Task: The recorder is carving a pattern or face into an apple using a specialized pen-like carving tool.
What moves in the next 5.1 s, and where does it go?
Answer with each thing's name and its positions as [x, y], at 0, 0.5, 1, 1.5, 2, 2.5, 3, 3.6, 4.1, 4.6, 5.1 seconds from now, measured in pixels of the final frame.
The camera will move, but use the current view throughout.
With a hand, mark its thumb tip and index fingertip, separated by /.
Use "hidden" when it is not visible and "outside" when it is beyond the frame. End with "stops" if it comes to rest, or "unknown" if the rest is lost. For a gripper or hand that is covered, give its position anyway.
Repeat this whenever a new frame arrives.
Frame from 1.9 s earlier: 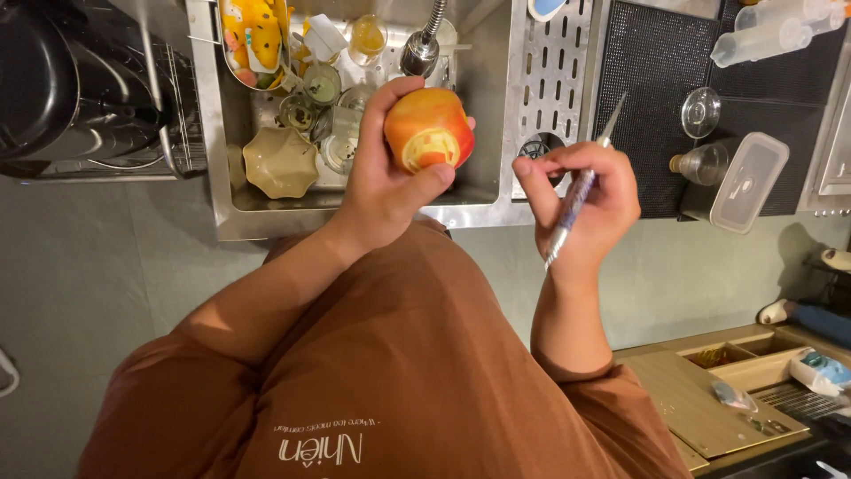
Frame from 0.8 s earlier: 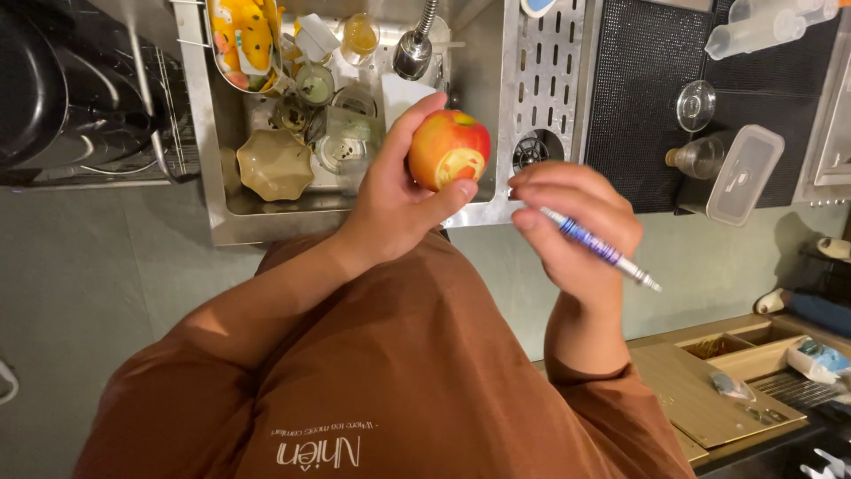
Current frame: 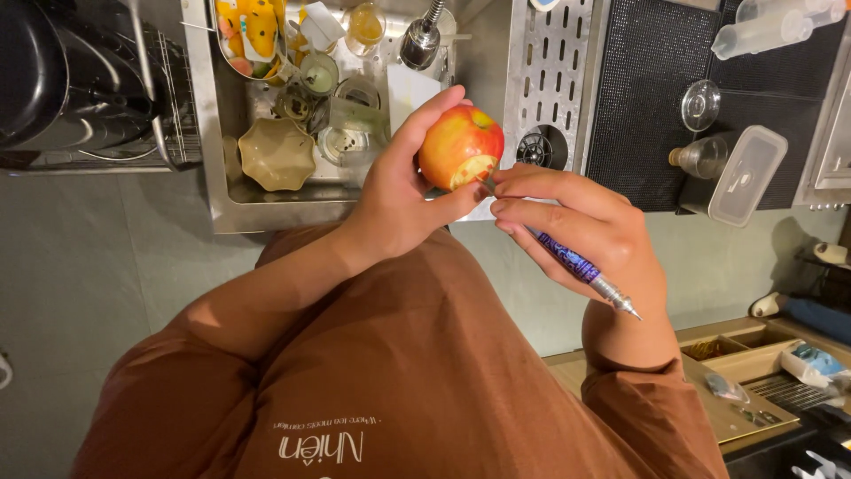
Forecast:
iridescent pen-like carving knife: [560, 251] [552, 249] [564, 243] [558, 247] [568, 238] [577, 229] [561, 240] [562, 240] [553, 203] [536, 199] [568, 167]
right hand: [501, 217]/[505, 209] [497, 212]/[501, 205] [504, 209]/[508, 195] [502, 208]/[506, 197] [507, 205]/[513, 194] [513, 200]/[519, 189] [510, 201]/[523, 197] [512, 204]/[525, 195] [502, 172]/[528, 168] [498, 171]/[515, 175] [541, 148]/[559, 141]

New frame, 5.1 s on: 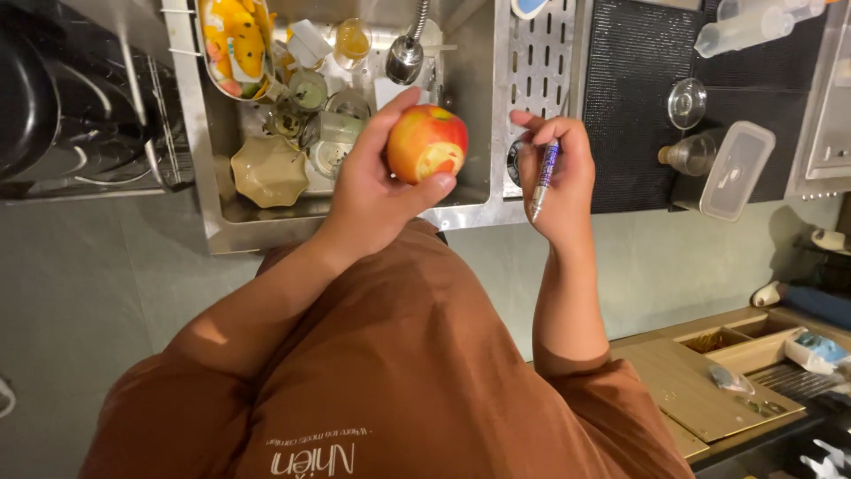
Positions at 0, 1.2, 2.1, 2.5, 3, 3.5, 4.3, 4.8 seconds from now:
red-yellow carved apple: [428, 144] [446, 159] stops
iridescent pen-like carving knife: [549, 162] [588, 222] [568, 242] [567, 239] [570, 235] [573, 230] [566, 233] [565, 247]
left hand: [447, 181]/[417, 97] [454, 197]/[442, 109] [455, 210]/[441, 106] [456, 208]/[442, 105] [459, 211]/[446, 110] [460, 212]/[448, 110] [458, 206]/[446, 110] [456, 201]/[446, 114]
right hand: [522, 145]/[538, 137] [528, 211]/[541, 199] [494, 220]/[505, 202] [491, 216]/[502, 201] [494, 219]/[501, 202] [494, 214]/[502, 201] stops

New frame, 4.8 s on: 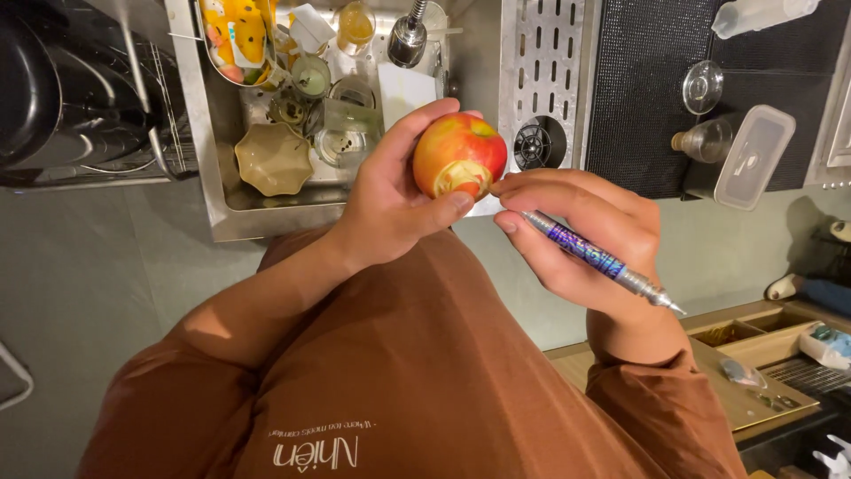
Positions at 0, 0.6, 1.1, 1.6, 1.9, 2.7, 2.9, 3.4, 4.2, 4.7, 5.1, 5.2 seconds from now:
iridescent pen-like carving knife: [580, 247] [569, 255] [573, 256] [571, 254] [570, 252] [605, 262] [588, 259] [580, 262] [591, 263] stops
left hand: [466, 198]/[457, 107] [461, 191]/[450, 105] [464, 194]/[450, 109] [467, 192]/[442, 110] [471, 192]/[442, 111] [478, 194]/[452, 104] [484, 206]/[464, 105] [480, 208]/[462, 107] [483, 212]/[463, 120] [481, 212]/[464, 121] [482, 204]/[462, 123] [482, 203]/[461, 117]
right hand: [502, 208]/[514, 199] [497, 207]/[511, 195] [501, 206]/[515, 198] [499, 201]/[511, 195] [501, 197]/[511, 193] [532, 221]/[551, 213] [511, 227]/[531, 216] [508, 226]/[518, 218] [510, 225]/[527, 216] [507, 224]/[526, 216] [515, 215]/[533, 211] [515, 215]/[532, 211]

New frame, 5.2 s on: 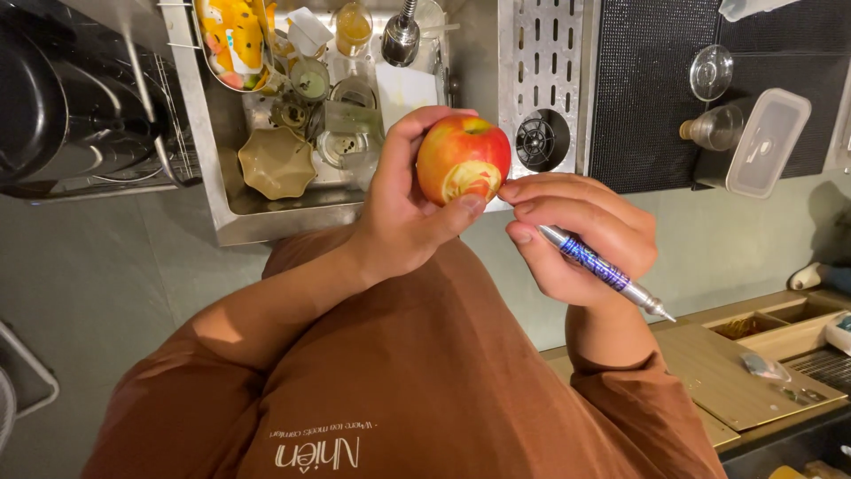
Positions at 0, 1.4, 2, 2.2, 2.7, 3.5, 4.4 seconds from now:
iridescent pen-like carving knife: [585, 255] [575, 259] [571, 254] [576, 253] [575, 254] [562, 257] [581, 211]
left hand: [476, 201]/[453, 115] [473, 199]/[451, 119] [470, 198]/[448, 124] [472, 200]/[451, 126] [472, 198]/[446, 124] [470, 194]/[440, 116] [471, 190]/[437, 109]
right hand: [509, 213]/[525, 208] [504, 218]/[519, 214] [500, 218]/[514, 214] [505, 217]/[517, 212] [501, 214]/[518, 208] [499, 209]/[516, 206] [542, 172]/[553, 165]

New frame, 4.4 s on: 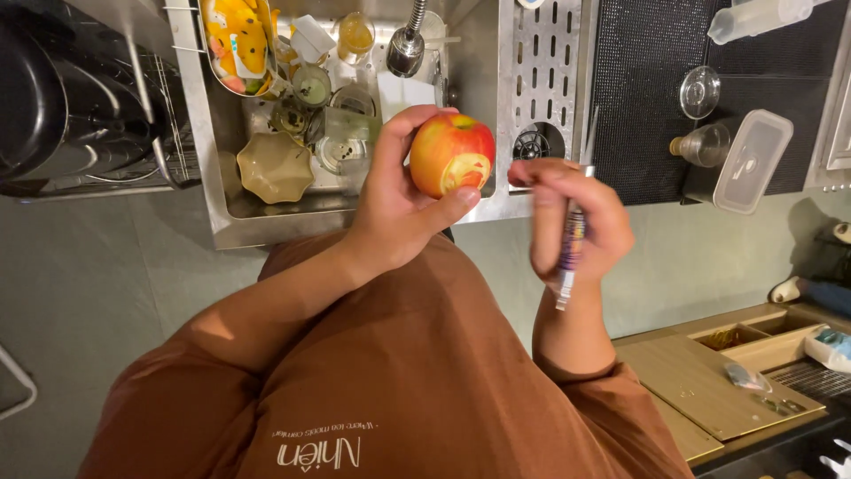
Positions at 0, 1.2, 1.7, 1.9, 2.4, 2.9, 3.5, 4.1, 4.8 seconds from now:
iridescent pen-like carving knife: [577, 217] [610, 194] [578, 186] [577, 207] [557, 258] [558, 254] [552, 253] [549, 253] [569, 261]
left hand: [471, 194]/[439, 116] [442, 172]/[431, 116] [463, 192]/[440, 100] [463, 191]/[442, 102] [462, 197]/[437, 113] [464, 205]/[438, 114] [463, 203]/[440, 119] [462, 199]/[441, 120] [462, 192]/[441, 119]
right hand: [541, 178]/[551, 172] [607, 166]/[577, 127] [563, 180]/[549, 169] [545, 196]/[545, 179] [496, 227]/[513, 212] [494, 221]/[507, 208] [490, 218]/[498, 207] [490, 211]/[502, 203] [520, 225]/[540, 214]

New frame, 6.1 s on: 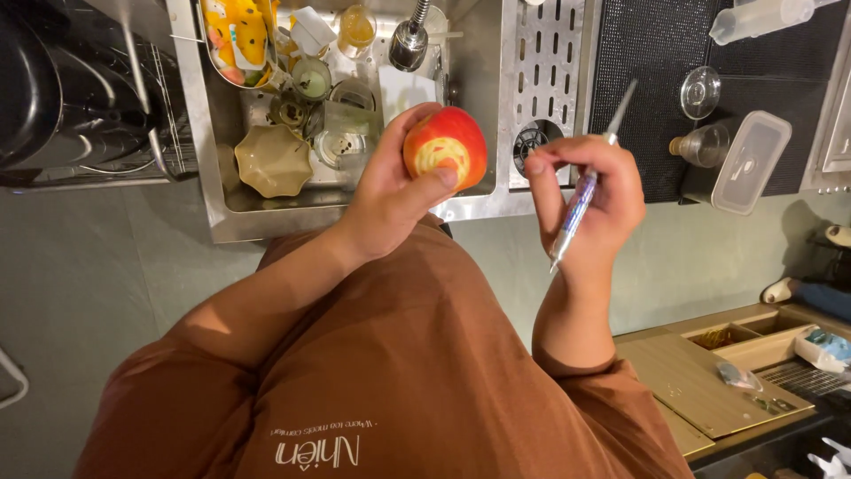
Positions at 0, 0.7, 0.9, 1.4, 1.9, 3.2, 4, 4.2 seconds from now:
iridescent pen-like carving knife: [589, 182] [576, 178] [571, 180] [577, 245] [570, 236] [562, 236] stops
left hand: [448, 173]/[440, 111] [431, 166]/[440, 109] [428, 163]/[441, 109] [460, 194]/[441, 109] [460, 197]/[442, 109] [459, 194]/[440, 111] [457, 185]/[446, 108] [456, 184]/[445, 110]
right hand: [536, 156]/[566, 150] [583, 160]/[543, 155] [555, 174]/[542, 159] [508, 215]/[522, 205] [498, 209]/[509, 194] [490, 202]/[501, 190] stops

